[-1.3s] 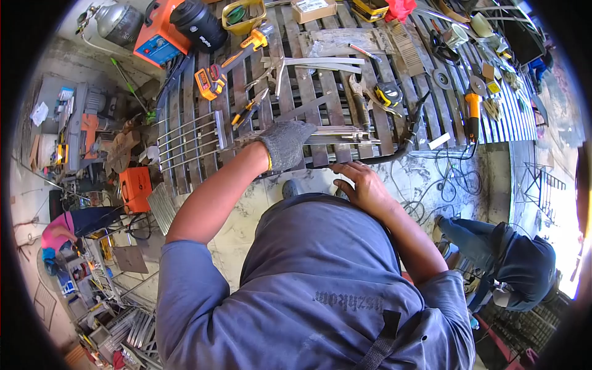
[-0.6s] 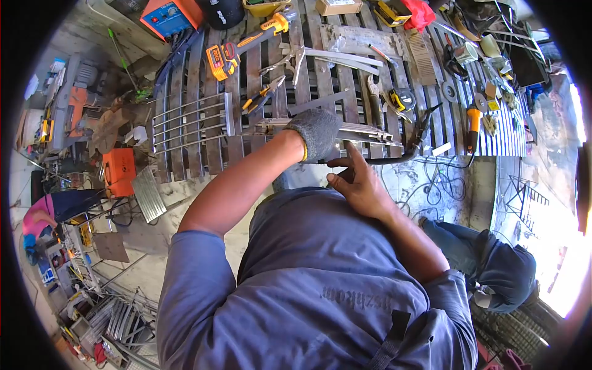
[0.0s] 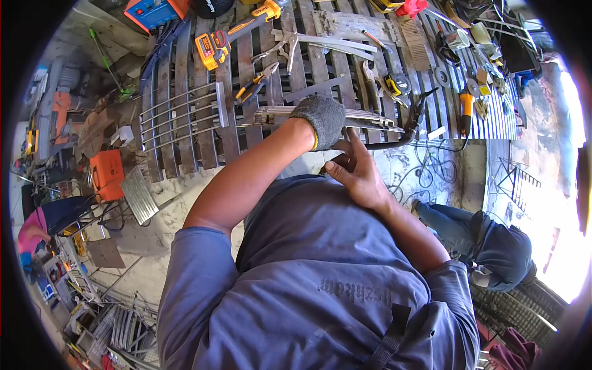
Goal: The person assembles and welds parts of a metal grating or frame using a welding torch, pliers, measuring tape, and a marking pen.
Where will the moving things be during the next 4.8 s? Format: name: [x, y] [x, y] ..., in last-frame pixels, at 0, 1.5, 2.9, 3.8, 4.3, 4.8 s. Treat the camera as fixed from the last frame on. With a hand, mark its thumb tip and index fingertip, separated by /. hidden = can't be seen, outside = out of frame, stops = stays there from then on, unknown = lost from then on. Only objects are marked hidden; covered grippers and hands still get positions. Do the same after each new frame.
steel rod grating on flat metal base: [321, 117] [324, 120] [337, 114] [341, 103] [341, 96] [345, 105]
left hand: [331, 129]/[328, 123] [330, 129]/[329, 120] [340, 122]/[335, 110] [331, 109]/[332, 96] [336, 110]/[334, 100] [336, 119]/[338, 108]
right hand: [327, 164]/[352, 130] [333, 171]/[342, 136] [365, 179]/[360, 157] [401, 132]/[403, 122] [405, 122]/[404, 116] [409, 132]/[411, 125]

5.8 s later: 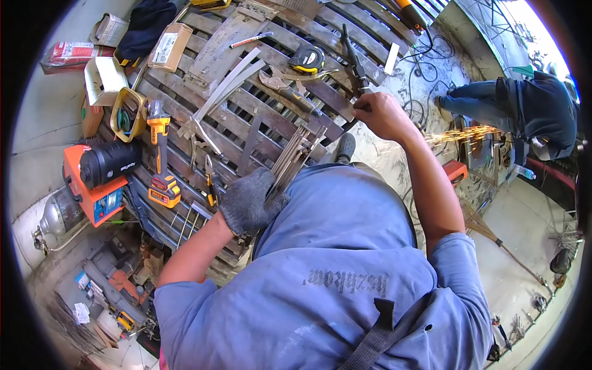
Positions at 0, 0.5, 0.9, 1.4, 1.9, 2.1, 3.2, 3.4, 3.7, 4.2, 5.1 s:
steel rod grating on flat metal base: [278, 179] [283, 177] [287, 172] [288, 172] [290, 169] [291, 166] [289, 168] [289, 169] [287, 170] [278, 182] [278, 200]
left hand: [285, 195]/[272, 188] [294, 172]/[285, 163] [291, 173]/[286, 168] [290, 175]/[287, 172] [291, 172]/[289, 167] [294, 171]/[287, 167] [290, 174]/[286, 171] [291, 173]/[285, 171] [289, 174]/[286, 171] [289, 192]/[274, 174] [295, 197]/[285, 190]
right hand: [356, 111]/[359, 107] [368, 122]/[370, 117] [370, 126]/[373, 122] [372, 128]/[374, 124] [371, 129]/[374, 126] [348, 156]/[338, 150] [328, 179]/[308, 169] [329, 179]/[309, 170] [329, 179]/[313, 172] [330, 156]/[334, 163] [378, 149]/[383, 149]

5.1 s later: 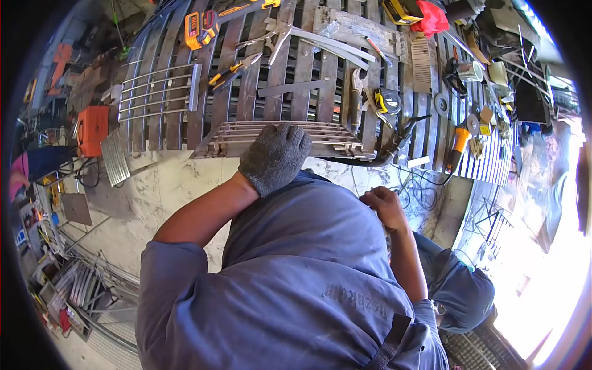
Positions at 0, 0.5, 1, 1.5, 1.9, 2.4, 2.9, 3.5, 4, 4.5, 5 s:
steel rod grating on flat metal base: [285, 139] [282, 136] [287, 135] [288, 133] [288, 132] [286, 134] [285, 133] [284, 133] [284, 132] [286, 133] [302, 131]
left hand: [299, 153]/[300, 140] [299, 140]/[299, 130] [298, 136]/[298, 122] [295, 136]/[295, 128] [294, 134]/[295, 128] [295, 137]/[295, 130] [296, 134]/[294, 129] [302, 132]/[296, 126] [302, 134]/[297, 128] [300, 134]/[297, 127] [306, 143]/[302, 132]
right hand: [367, 193]/[366, 198] [372, 194]/[371, 196] [372, 195]/[371, 197] [371, 193]/[369, 196] [372, 193]/[371, 197] [369, 194]/[367, 198] [368, 194]/[367, 198] [366, 192]/[366, 196] [372, 184]/[372, 189] [374, 185]/[373, 190] [352, 175]/[349, 182]

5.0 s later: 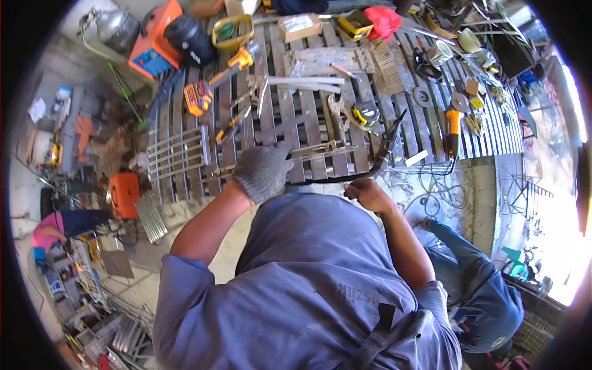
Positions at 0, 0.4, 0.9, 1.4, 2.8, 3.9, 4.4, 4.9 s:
steel rod grating on flat metal base: [282, 157] [229, 81] [119, 129] [94, 112] [90, 91] [290, 155] [282, 164] [278, 159]
left hand: [288, 165]/[282, 158] [185, 67]/[183, 56] outside outside unknown
right hand: [345, 185]/[348, 193] [319, 176]/[333, 115] [240, 246]/[71, 152] unknown

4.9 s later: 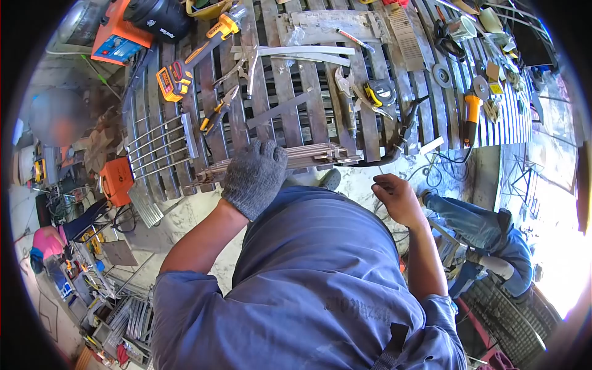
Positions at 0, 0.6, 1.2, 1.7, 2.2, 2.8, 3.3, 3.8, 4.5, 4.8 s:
yellow and black handled pliers: [219, 110] [219, 110] [225, 102] [214, 109] [257, 143] [267, 160] [268, 166] [262, 161] [269, 165] [270, 165]
left hand: [281, 171]/[273, 154] [264, 167]/[265, 149] [247, 121]/[240, 116] [209, 118]/[207, 117] [233, 144]/[252, 120] [234, 162]/[254, 142] [236, 166]/[265, 152] [237, 145]/[245, 145] [251, 166]/[264, 138] [258, 167]/[273, 128]
right hand: [375, 187]/[376, 180] [340, 188]/[336, 176] [287, 187]/[288, 168] [285, 181]/[288, 161] [282, 185]/[289, 181] [282, 183]/[286, 174] [286, 186]/[288, 174] [298, 189]/[286, 161] [301, 192]/[292, 167] [302, 191]/[292, 165]

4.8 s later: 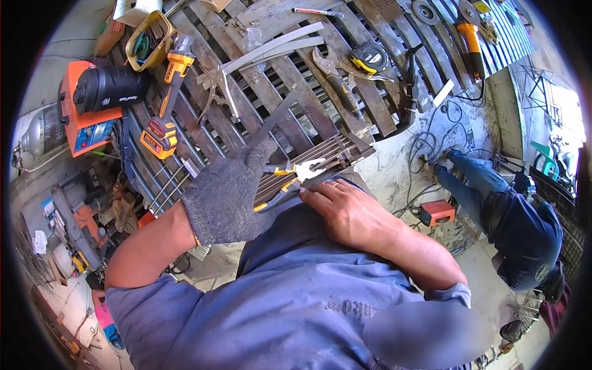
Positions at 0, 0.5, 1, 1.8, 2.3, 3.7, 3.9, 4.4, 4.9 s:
yellow and black handled pliers: [287, 178] [287, 177] [300, 189] stops
black TIG welding torch: [412, 82] [412, 82] [412, 82] [412, 82] [412, 82] [466, 166] [434, 187] [435, 181] [404, 195]
left hand: [271, 206]/[269, 160] [273, 206]/[275, 172] [283, 219]/[281, 184] [285, 231]/[281, 181] [280, 227]/[275, 187] [275, 224]/[266, 191] [275, 225]/[268, 185] [274, 226]/[267, 178] [272, 223]/[264, 187]
right hand: [323, 212]/[305, 189] [329, 210]/[322, 205] [377, 159]/[379, 160] [378, 168]/[380, 167] [392, 158]/[392, 153] [457, 199]/[471, 179] [434, 219]/[457, 185] [432, 215]/[451, 183] [414, 225]/[425, 187]

